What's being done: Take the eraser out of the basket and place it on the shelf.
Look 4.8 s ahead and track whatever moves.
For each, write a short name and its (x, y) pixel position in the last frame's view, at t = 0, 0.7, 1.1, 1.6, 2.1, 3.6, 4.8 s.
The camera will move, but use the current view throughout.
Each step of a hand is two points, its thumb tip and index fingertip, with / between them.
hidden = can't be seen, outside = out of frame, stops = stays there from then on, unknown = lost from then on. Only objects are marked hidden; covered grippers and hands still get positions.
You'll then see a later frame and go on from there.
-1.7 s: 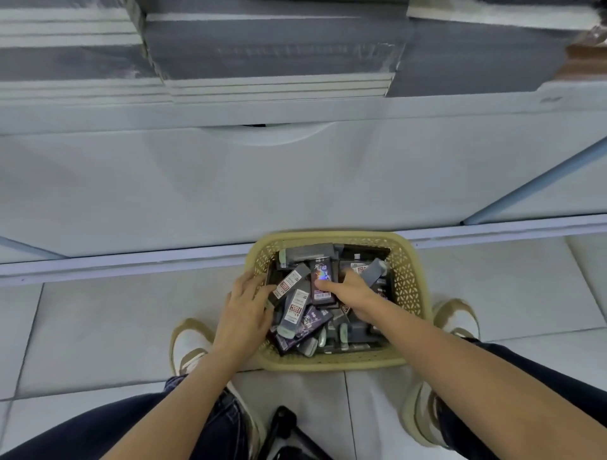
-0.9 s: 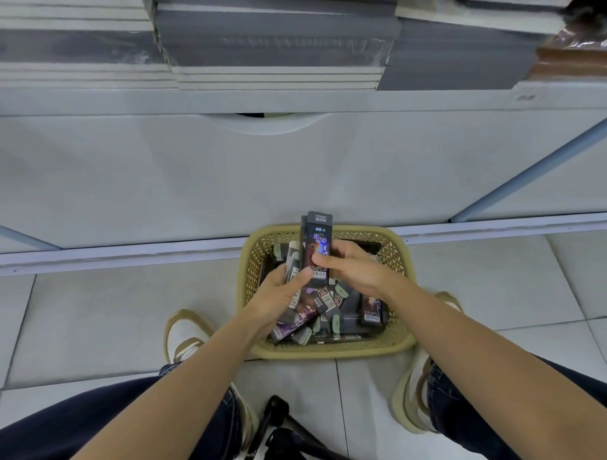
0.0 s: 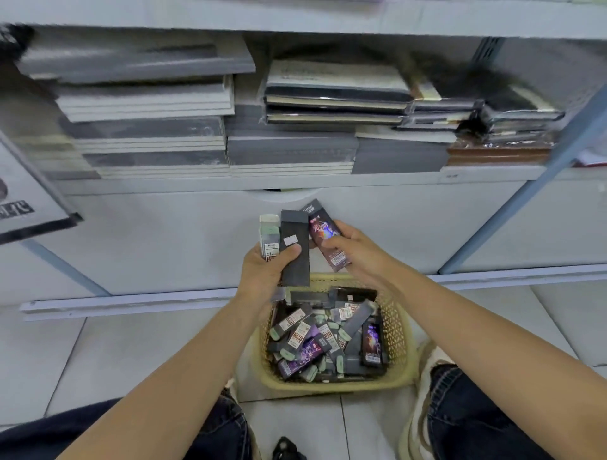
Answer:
black case with red holographic art: (325, 234) (326, 170) outside outside outside hidden hidden
black case with purple holographic art: (295, 248) (280, 168) outside outside outside outside outside
slim clear case with green cap: (270, 248) (239, 180) outside outside outside outside outside
slim clear case with white cap: (269, 222) (232, 117) outside outside outside outside outside
left hand: (299, 248)/(294, 238) (287, 162)/(277, 154) outside outside outside outside outside
right hand: (318, 242)/(311, 226) (303, 131)/(293, 135) outside outside outside outside outside

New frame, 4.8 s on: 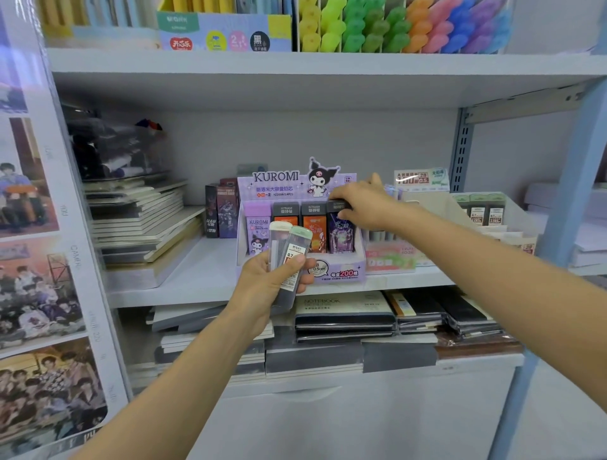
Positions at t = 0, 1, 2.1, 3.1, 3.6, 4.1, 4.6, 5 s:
slim clear case with green cap: (293, 267) (405, 247) (499, 197) hidden hidden hidden hidden hidden
slim clear case with white cap: (279, 247) (372, 255) (429, 229) (435, 235) (444, 189) (434, 204) (429, 220) (429, 220)
left hand: (304, 254)/(301, 247) (381, 247)/(386, 247) (421, 210)/(420, 210) (430, 214)/(423, 210) (420, 261)/(426, 224) (414, 262)/(424, 226) (400, 275)/(409, 255) outside
right hand: (337, 211)/(333, 207) (408, 212)/(395, 221) (517, 176)/(507, 174) (446, 200)/(434, 182) (459, 174)/(460, 166) (443, 190)/(435, 184) (443, 214)/(436, 203) (382, 453)/(386, 458)

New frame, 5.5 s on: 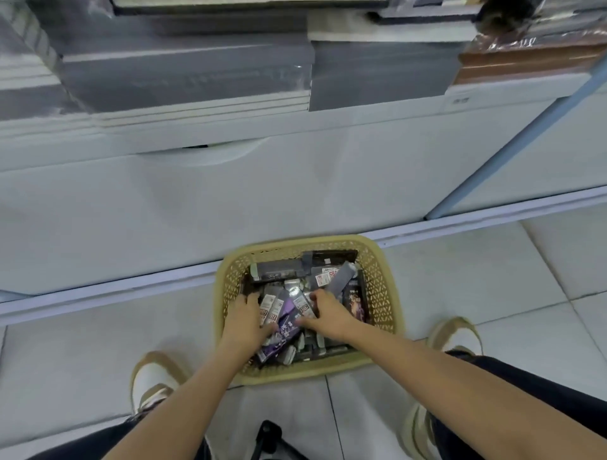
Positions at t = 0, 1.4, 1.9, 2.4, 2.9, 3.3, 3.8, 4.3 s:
black case with purple holographic art: (281, 335) (305, 287) (287, 212) (328, 305) (248, 214) (224, 208) (231, 135) hidden
slim clear case with green cap: hidden (319, 245) (344, 151) (380, 163) (377, 160) (328, 221) (376, 180) hidden
slim clear case with green cap: hidden hidden hidden hidden (343, 158) (297, 186) (343, 126) hidden
slim clear case with green cap: (269, 308) (283, 268) (236, 187) (317, 206) (343, 140) (289, 224) (326, 165) hidden
left hand: (277, 323)/(255, 292) (307, 281)/(301, 275) (281, 192)/(278, 189) (339, 232)/(328, 213) (272, 195)/(276, 186) (280, 180)/(284, 171) (317, 116)/(298, 106) unknown
right hand: (293, 319)/(311, 294) (310, 253)/(306, 253) (346, 151)/(332, 136) (352, 122)/(352, 98) (377, 126)/(380, 105) (323, 195)/(320, 179) (362, 139)/(338, 132) unknown

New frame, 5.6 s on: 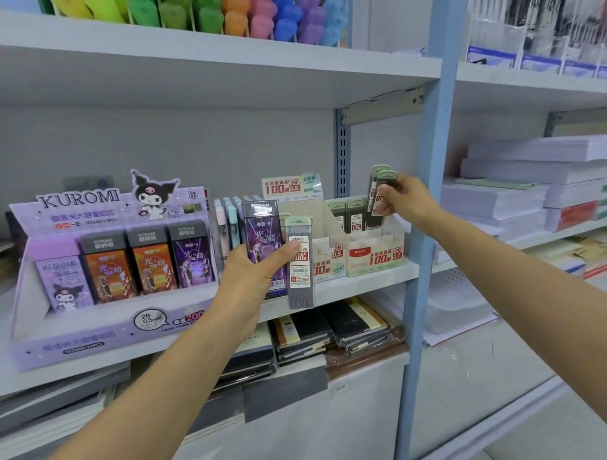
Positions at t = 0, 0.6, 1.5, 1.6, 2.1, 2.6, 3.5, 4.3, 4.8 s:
black case with purple holographic art: (265, 248) (267, 248) (267, 248) (267, 249) (269, 250) (269, 252) (260, 270) (202, 253) (198, 253)
slim clear case with green cap: (384, 193) (379, 197) (383, 198) (381, 208) (377, 224) (377, 224) hidden hidden hidden
slim clear case with green cap: (376, 190) (371, 195) (367, 212) (367, 212) hidden hidden hidden hidden hidden
slim clear case with green cap: (300, 263) (301, 264) (302, 263) (303, 263) (304, 266) (369, 183) (376, 219) stops
left hand: (300, 246)/(290, 237) (301, 248)/(289, 241) (302, 248)/(291, 240) (303, 248)/(291, 240) (305, 252)/(291, 241) (274, 237)/(285, 232) (280, 278)/(272, 256) (152, 362)/(147, 303) (150, 367)/(145, 306)
right hand: (382, 187)/(379, 184) (378, 191)/(375, 187) (390, 173)/(389, 170) (386, 187)/(383, 185) (332, 181)/(324, 183) (379, 149)/(368, 149) (262, 219)/(252, 208) (183, 233)/(181, 225) (182, 239)/(181, 219)

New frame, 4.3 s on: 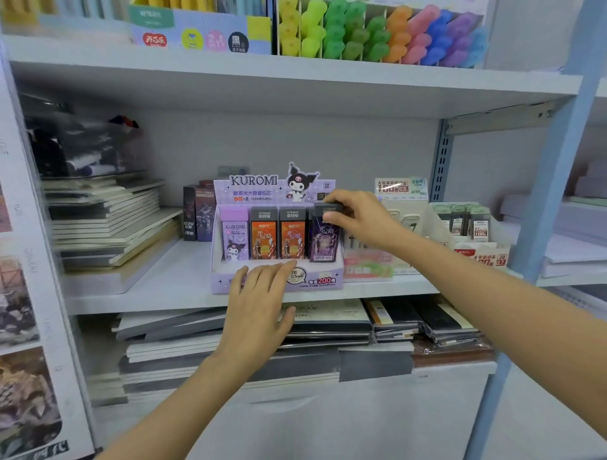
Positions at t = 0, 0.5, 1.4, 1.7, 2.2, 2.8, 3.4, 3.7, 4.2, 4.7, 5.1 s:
black case with purple holographic art: hidden hidden hidden hidden hidden outside outside outside outside outside (300, 422)
slim clear case with white cap: hidden hidden hidden hidden hidden outside outside outside outside outside (340, 414)
slim clear case with green cap: hidden hidden hidden hidden hidden hidden hidden hidden outside outside (325, 406)
left hand: (293, 307)/(293, 262) (289, 311)/(290, 265) (288, 308)/(288, 261) (290, 440)/(298, 420) outside outside outside outside outside outside (325, 416)/(319, 407)
right hand: (323, 214)/(320, 208) (319, 218)/(320, 203) (326, 219)/(319, 205) (308, 398)/(309, 405) outside outside outside outside outside outside (343, 413)/(335, 380)

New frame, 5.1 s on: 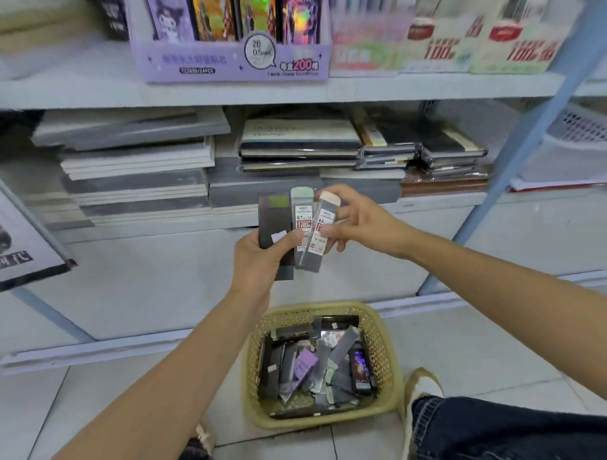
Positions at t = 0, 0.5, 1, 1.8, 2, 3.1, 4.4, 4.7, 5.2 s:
black case with purple holographic art: (276, 237) (305, 21) outside outside outside (426, 9) (311, 8) outside outside
slim clear case with white cap: (319, 231) outside outside outside stops
slim clear case with green cap: (303, 223) (357, 8) outside outside outside outside outside stops
left hand: (302, 232)/(296, 225) (350, 15)/(333, 3) outside outside outside outside (299, 12)/(302, 37) (234, 62)/(226, 22) (207, 109)/(210, 53)
right hand: (321, 229)/(315, 201) outside outside outside outside outside outside outside outside

